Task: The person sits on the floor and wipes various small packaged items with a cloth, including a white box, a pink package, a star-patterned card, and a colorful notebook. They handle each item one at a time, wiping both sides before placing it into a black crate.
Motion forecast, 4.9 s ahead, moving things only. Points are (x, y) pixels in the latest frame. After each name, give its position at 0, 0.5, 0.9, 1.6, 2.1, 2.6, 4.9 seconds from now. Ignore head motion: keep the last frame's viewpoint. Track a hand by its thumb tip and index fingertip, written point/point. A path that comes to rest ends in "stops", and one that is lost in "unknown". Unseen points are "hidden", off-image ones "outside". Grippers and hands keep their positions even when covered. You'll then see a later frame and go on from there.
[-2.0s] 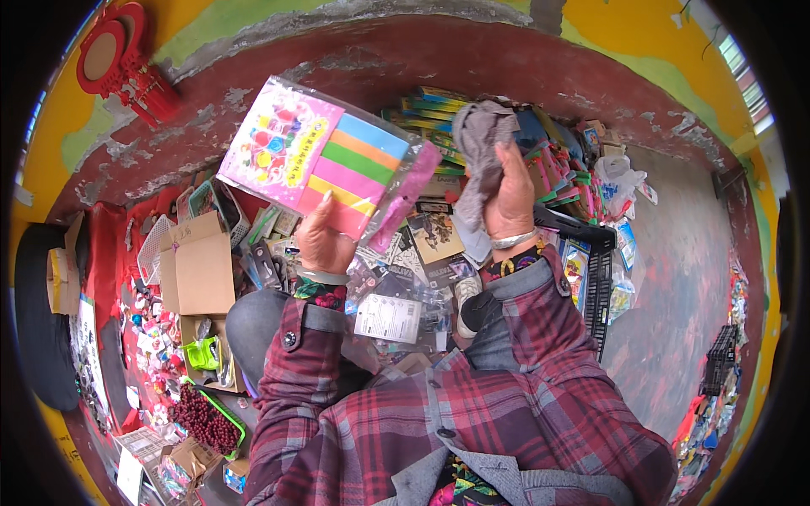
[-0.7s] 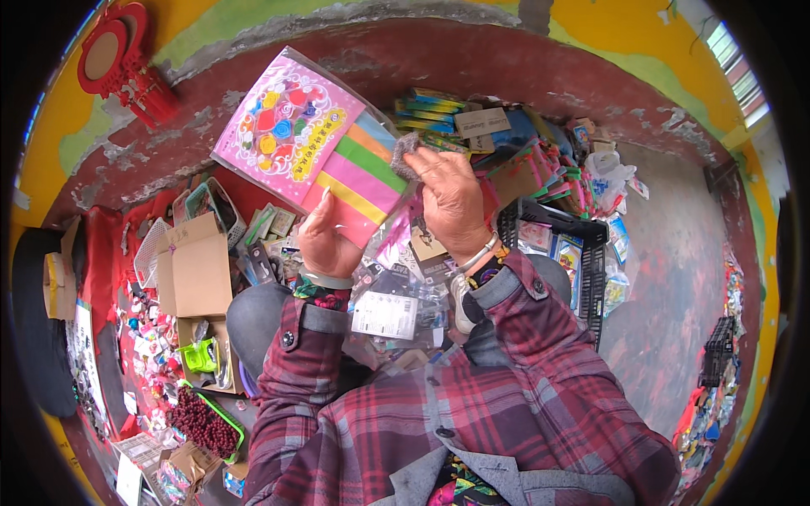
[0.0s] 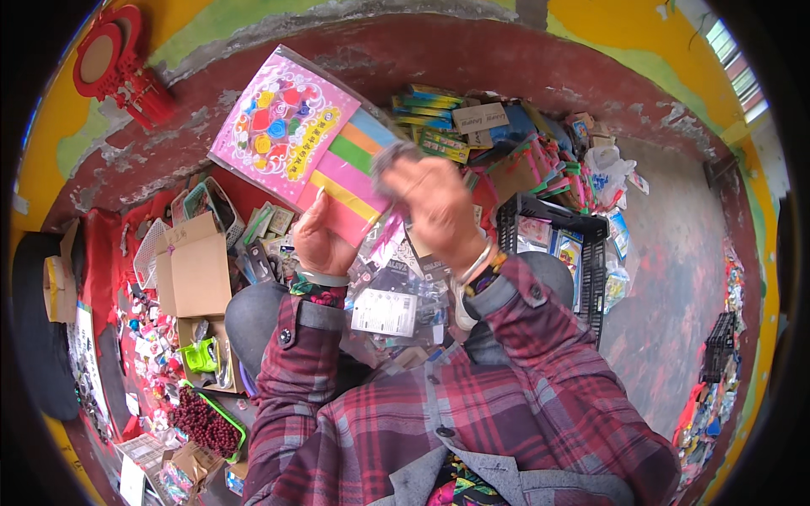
pink package of colored paper strips: (310, 145) (322, 150) (325, 149) (333, 161) (351, 161) (399, 182) (566, 254)
gray cloth: (394, 166) (411, 142) (348, 204) (351, 210) hidden hidden (378, 263)
left hand: (317, 194)/(339, 164) (327, 189)/(352, 161) (307, 185)/(343, 165) (308, 184)/(339, 167) (312, 193)/(336, 167) (361, 205)/(378, 203) (372, 239)/(376, 220)
right hand: (419, 191)/(398, 172) (429, 173)/(421, 135) (378, 237)/(353, 215) (387, 229)/(360, 207) (424, 187)/(415, 177) (443, 253)/(427, 221) (581, 236)/(579, 228)

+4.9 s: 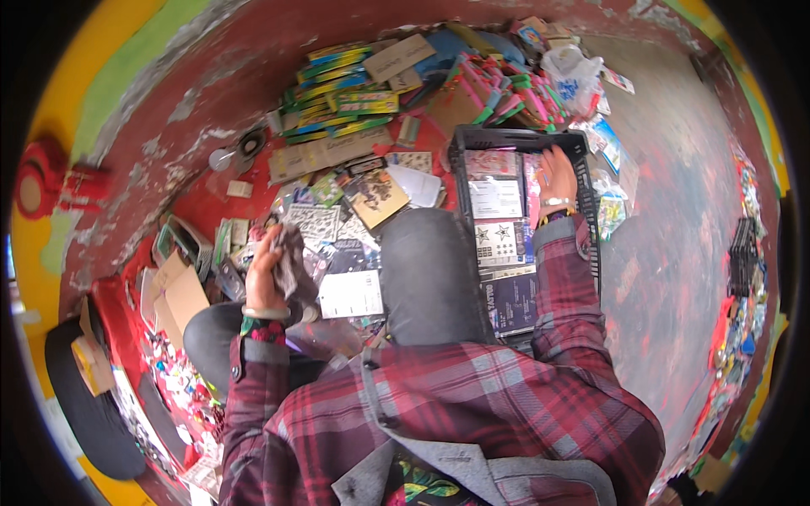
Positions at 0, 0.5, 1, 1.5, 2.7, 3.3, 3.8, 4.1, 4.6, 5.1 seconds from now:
gray cloth: (294, 263) (212, 223) (288, 172) (316, 164) (232, 199) (235, 185) (225, 195) (321, 195) (306, 205) (291, 231)
purple cartoon package: hidden (291, 274) (291, 274) (310, 253) (228, 212) (290, 228) (290, 224) (290, 222) (232, 216) (219, 216)
left hand: (278, 243)/(283, 219) (190, 207)/(197, 182) (226, 192)/(256, 175) (314, 263)/(318, 266) (224, 238)/(230, 195) (244, 215)/(276, 189) (206, 221)/(236, 187) (246, 224)/(275, 203) (201, 217)/(225, 189) (191, 224)/(206, 195)
right hand: (551, 164)/(548, 154) (234, 240)/(210, 211) (293, 146)/(281, 148) (322, 125)/(302, 134) (254, 228)/(238, 195) (250, 189)/(242, 157) (247, 249)/(235, 211) (284, 145)/(293, 146) (263, 177)/(255, 179) (269, 214)/(268, 218)

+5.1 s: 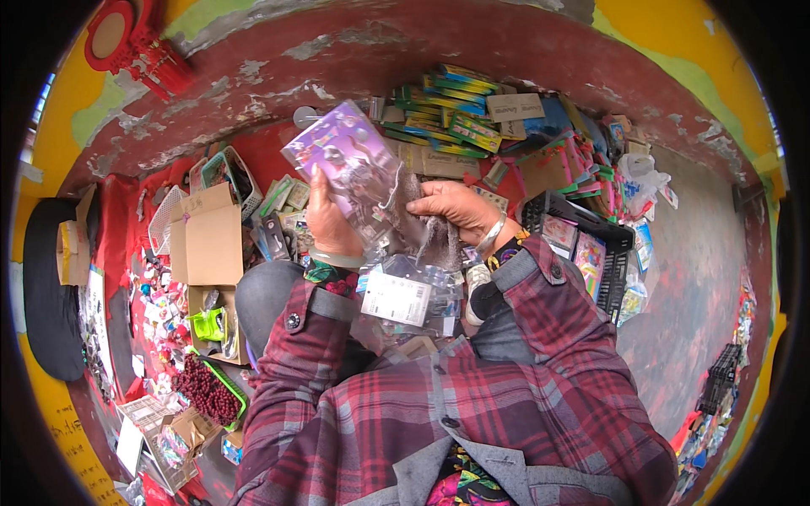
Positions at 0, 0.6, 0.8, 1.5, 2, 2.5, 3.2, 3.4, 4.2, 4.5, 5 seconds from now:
gray cloth: (424, 225) (405, 172) (376, 200) (373, 203) (435, 182) (475, 149) (379, 169) (398, 155) (375, 176) (367, 184) (433, 177)
purple cartoon package: (354, 177) (351, 170) (345, 171) (382, 180) (420, 220) (389, 195) (416, 196) (421, 232) (357, 179) (361, 168) (367, 180)
left hand: (317, 169)/(349, 150) (325, 163)/(354, 146) (324, 164)/(346, 154) (329, 171)/(386, 158) (402, 212)/(419, 208) (357, 186)/(374, 175) (355, 201)/(386, 176) (392, 193)/(429, 185) (334, 174)/(361, 160) (333, 182)/(358, 169) (321, 172)/(354, 154)
right hand: (411, 200)/(401, 203) (410, 212)/(400, 193) (406, 232)/(386, 215) (377, 244)/(363, 205) (431, 155)/(437, 148) (502, 123)/(474, 117) (376, 219)/(363, 189) (407, 171)/(406, 146) (375, 235)/(366, 201) (379, 231)/(365, 201) (457, 141)/(434, 149)

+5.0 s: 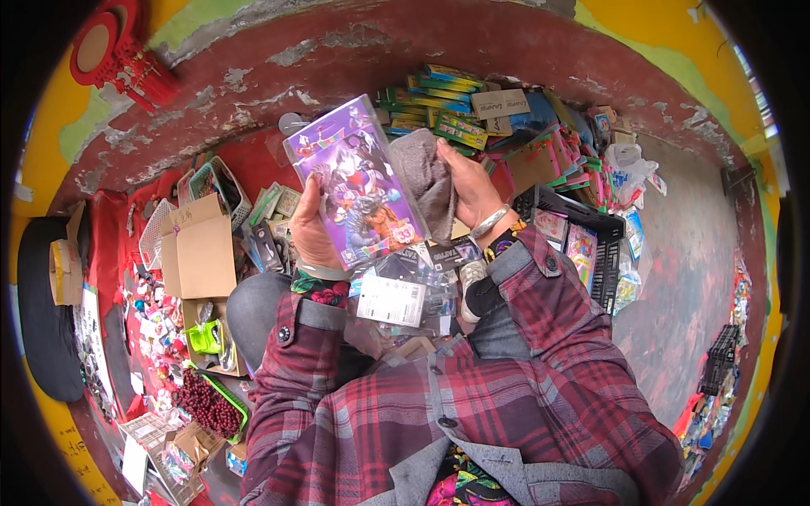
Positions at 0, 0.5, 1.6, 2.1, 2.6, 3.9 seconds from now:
gray cloth: (423, 177) hidden (396, 224) (395, 248) (397, 264) (447, 147)
purple cartoon package: (357, 183) (383, 197) (590, 340) (556, 280) (530, 233) hidden
left hand: (311, 178)/(343, 158) (358, 185)/(369, 178) (359, 200)/(390, 200) (361, 220)/(382, 223) (361, 232)/(381, 236) (340, 142)/(369, 134)
right hand: (445, 140)/(422, 149) (404, 171)/(405, 177) (585, 354)/(584, 351) (546, 296)/(551, 291) (530, 261)/(531, 258) (484, 117)/(466, 108)

